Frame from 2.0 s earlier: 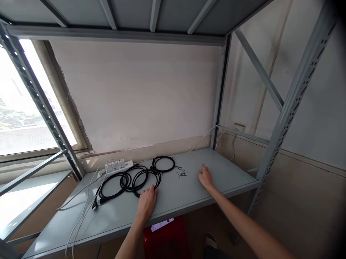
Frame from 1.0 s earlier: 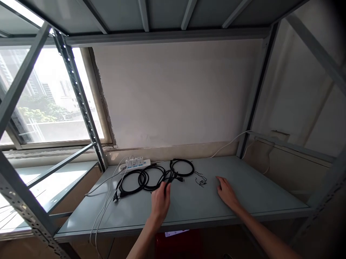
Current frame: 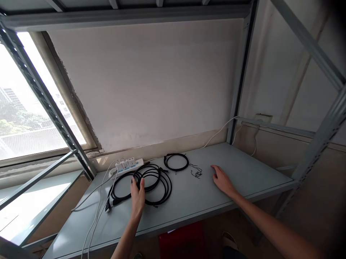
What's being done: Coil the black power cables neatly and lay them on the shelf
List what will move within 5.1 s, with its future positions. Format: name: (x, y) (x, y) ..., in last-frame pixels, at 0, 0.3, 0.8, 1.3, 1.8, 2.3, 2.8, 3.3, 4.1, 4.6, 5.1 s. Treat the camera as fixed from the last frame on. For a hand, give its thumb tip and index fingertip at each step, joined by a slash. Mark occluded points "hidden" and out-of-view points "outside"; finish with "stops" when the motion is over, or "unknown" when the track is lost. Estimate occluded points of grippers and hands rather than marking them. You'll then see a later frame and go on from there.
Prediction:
left hand: (143, 178)/(138, 175) (157, 187)/(157, 182) (167, 202)/(165, 205) (161, 209)/(159, 209) (165, 198)/(165, 204) (165, 203)/(165, 202) (169, 201)/(164, 203) (165, 200)/(163, 203) (162, 204)/(164, 205) stops
right hand: (215, 174)/(210, 166) (215, 174)/(209, 166) (215, 175)/(209, 168) (214, 175)/(208, 169) stops

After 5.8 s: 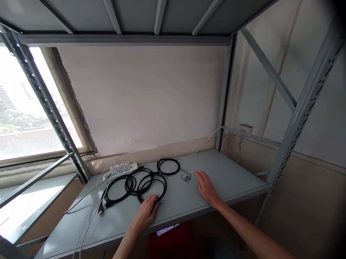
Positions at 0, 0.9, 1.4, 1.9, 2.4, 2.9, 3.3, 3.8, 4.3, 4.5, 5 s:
left hand: (158, 202)/(160, 201) (153, 198)/(154, 201) (151, 199)/(154, 201) (152, 197)/(155, 199) (152, 197)/(155, 199) (152, 197)/(155, 199) (152, 196)/(154, 198) (152, 196)/(153, 199) (153, 196)/(153, 200) (152, 194)/(153, 200) (151, 193)/(152, 202)
right hand: (200, 182)/(191, 174) (157, 194)/(159, 201) (157, 198)/(155, 201) (157, 198)/(156, 200) (156, 198)/(155, 200) (156, 195)/(156, 202) (155, 198)/(155, 199) (159, 195)/(158, 198) (159, 197)/(157, 199) (156, 197)/(155, 199) (155, 197)/(153, 200)

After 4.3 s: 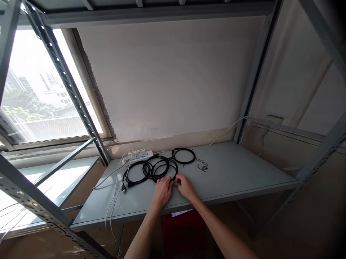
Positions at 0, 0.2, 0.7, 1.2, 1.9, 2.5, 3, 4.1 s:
large black coiled power cable: (165, 170) (165, 171) (164, 171) (165, 171) (164, 171) (164, 170) (163, 170) (131, 173)
black twist tie: (174, 180) (172, 181) (171, 183) (172, 181) (180, 173) (214, 160) (207, 165) (207, 165)
left hand: (171, 181)/(172, 185) (171, 180)/(171, 185) (170, 179)/(170, 187) (170, 180)/(172, 184) (170, 182)/(171, 185) (174, 182)/(171, 184) (169, 180)/(168, 187) (134, 180)/(132, 191)
right hand: (176, 183)/(176, 185) (174, 183)/(174, 184) (173, 182)/(172, 185) (175, 182)/(174, 183) (180, 174)/(181, 178) (215, 163)/(213, 161) (220, 167)/(217, 164) (219, 167)/(217, 164)

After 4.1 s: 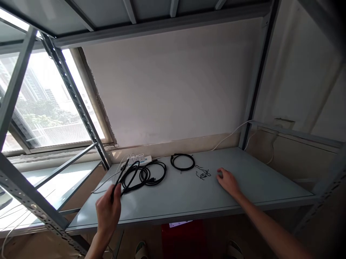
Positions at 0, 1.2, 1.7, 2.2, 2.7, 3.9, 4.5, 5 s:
large black coiled power cable: (122, 178) (135, 206) stops
small black coiled power cable: (183, 162) (183, 162) (183, 162) (183, 162) (168, 155) (166, 177) stops
black twist tie: hidden hidden hidden hidden (182, 149) (181, 178) stops
left hand: (121, 186)/(119, 198) (136, 229)/(139, 212) (173, 193)/(166, 206) (188, 170)/(186, 168) (178, 153)/(175, 156) (173, 190)/(175, 187) (176, 188)/(174, 192) (175, 188)/(174, 193)
right hand: (219, 175)/(218, 172) (220, 175)/(217, 173) (220, 176)/(218, 173) (221, 176)/(218, 173) (221, 175)/(220, 171) (221, 175)/(219, 169) (183, 181)/(184, 174) (181, 177)/(181, 185)

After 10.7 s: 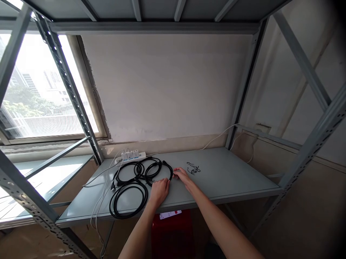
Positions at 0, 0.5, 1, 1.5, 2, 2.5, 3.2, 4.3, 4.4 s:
right hand: (175, 173)/(174, 171) (174, 171)/(174, 171) (174, 176)/(173, 175) (177, 175)/(175, 177) (176, 175)/(173, 177) (172, 171)/(174, 181) (174, 175)/(173, 179) (176, 170)/(175, 175) (175, 171)/(174, 174)

